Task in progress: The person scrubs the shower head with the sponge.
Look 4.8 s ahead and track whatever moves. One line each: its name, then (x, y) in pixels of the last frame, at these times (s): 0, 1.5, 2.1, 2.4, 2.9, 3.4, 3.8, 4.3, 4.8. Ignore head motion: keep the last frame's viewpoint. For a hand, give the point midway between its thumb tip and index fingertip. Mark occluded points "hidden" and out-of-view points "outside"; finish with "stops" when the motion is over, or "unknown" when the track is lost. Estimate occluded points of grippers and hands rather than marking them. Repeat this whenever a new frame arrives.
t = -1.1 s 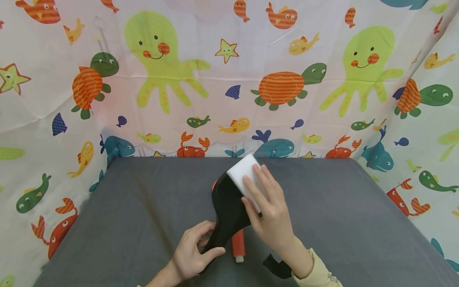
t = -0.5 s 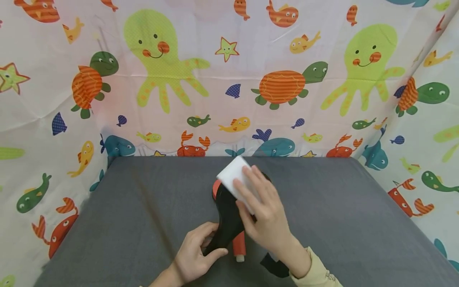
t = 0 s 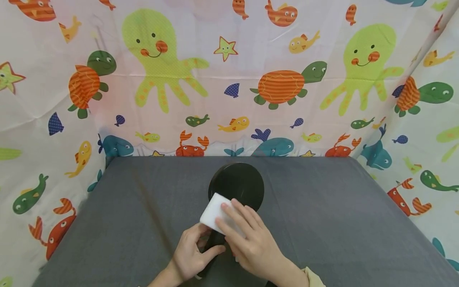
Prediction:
black shower head: (234, 196) (230, 214) (221, 209) (223, 209) (225, 212) (221, 212) (215, 213) (214, 206) (223, 213)
white sponge: (217, 214) (261, 168) (239, 190) (245, 183) (239, 187) (237, 196) (233, 202) (229, 209) (258, 178)
right hand: (225, 225) (258, 178) (242, 202) (245, 197) (243, 199) (241, 209) (240, 213) (236, 218) (258, 185)

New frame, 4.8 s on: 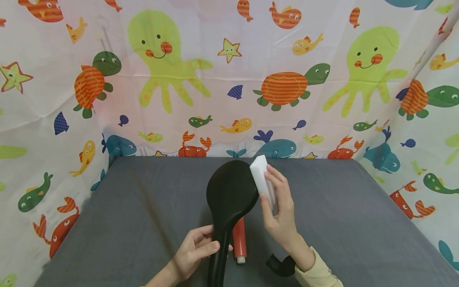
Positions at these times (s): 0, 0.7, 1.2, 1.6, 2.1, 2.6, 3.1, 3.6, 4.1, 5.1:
black shower head: (226, 214) (227, 215) (224, 213) (236, 224) (223, 212) (236, 224) (226, 210) (224, 213) (223, 215) (219, 217)
white sponge: (262, 179) (261, 183) (263, 193) (272, 178) (265, 206) (271, 180) (273, 186) (264, 185) (262, 185) (238, 196)
left hand: (225, 237) (225, 240) (223, 236) (225, 244) (221, 233) (226, 241) (219, 228) (211, 219) (211, 218) (207, 219)
right hand: (262, 186) (264, 192) (266, 199) (279, 179) (271, 196) (275, 179) (275, 186) (265, 185) (263, 187) (240, 207)

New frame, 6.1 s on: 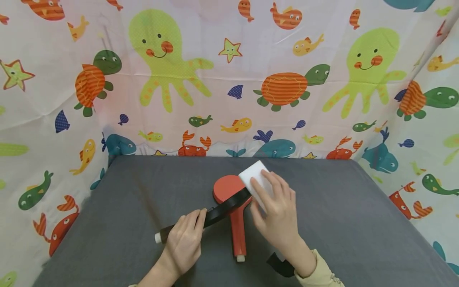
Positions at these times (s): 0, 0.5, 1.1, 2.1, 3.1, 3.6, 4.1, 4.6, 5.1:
black shower head: (217, 213) (229, 207) (226, 214) (222, 215) (222, 221) (228, 221) (228, 225) (222, 215) (212, 203)
white sponge: (256, 181) (275, 191) (255, 187) (244, 199) (234, 211) (255, 180) (231, 195) (240, 199) (223, 236)
left hand: (207, 217) (218, 219) (227, 232) (225, 232) (226, 237) (226, 237) (230, 241) (224, 228) (214, 217)
right hand: (255, 190) (278, 182) (255, 192) (244, 203) (236, 216) (252, 187) (232, 203) (242, 202) (225, 243)

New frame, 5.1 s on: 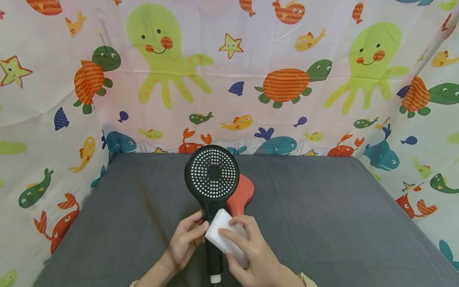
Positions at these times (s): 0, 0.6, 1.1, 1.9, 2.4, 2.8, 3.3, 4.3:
black shower head: (213, 201) (210, 194) (203, 198) (200, 199) (212, 206) (206, 203) (213, 209) (207, 201)
white sponge: (225, 234) (221, 217) (216, 245) (224, 240) (234, 213) (227, 245) (235, 205) (222, 213)
left hand: (215, 214) (216, 221) (211, 210) (210, 211) (217, 221) (213, 216) (218, 219) (208, 207)
right hand: (227, 240) (221, 227) (221, 254) (225, 242) (234, 211) (227, 241) (236, 206) (223, 217)

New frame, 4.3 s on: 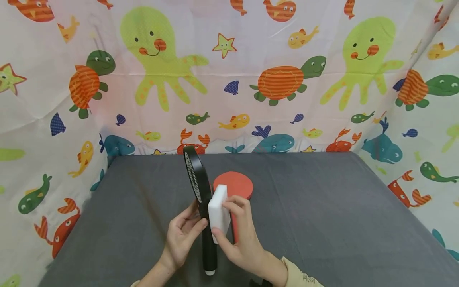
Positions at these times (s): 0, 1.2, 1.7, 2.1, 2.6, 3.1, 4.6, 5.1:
black shower head: (204, 201) (188, 197) (194, 200) (195, 199) (195, 199) (190, 198) (184, 192) (204, 201)
white sponge: (219, 212) (205, 238) (212, 212) (210, 228) (210, 214) (202, 254) (212, 238) (228, 201)
left hand: (206, 207) (199, 203) (205, 216) (201, 207) (200, 213) (196, 201) (191, 200) (206, 210)
right hand: (220, 216) (208, 245) (212, 221) (210, 237) (210, 225) (205, 261) (212, 239) (230, 194)

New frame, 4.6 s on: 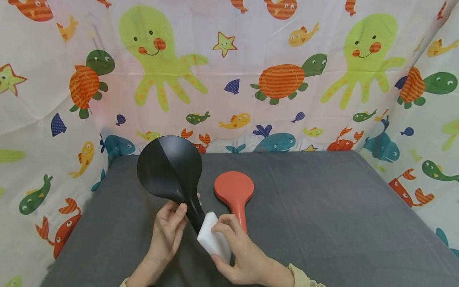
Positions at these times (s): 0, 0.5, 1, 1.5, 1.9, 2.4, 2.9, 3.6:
black shower head: (185, 192) (206, 200) (197, 195) (204, 200) (195, 197) (189, 205) (189, 210) (191, 209)
white sponge: (214, 238) (229, 200) (221, 246) (225, 211) (218, 244) (236, 254) (267, 224) (265, 228)
left hand: (192, 200) (207, 209) (199, 205) (206, 209) (196, 205) (191, 207) (190, 211) (189, 210)
right hand: (213, 239) (231, 194) (220, 236) (226, 204) (218, 236) (235, 243) (266, 219) (262, 227)

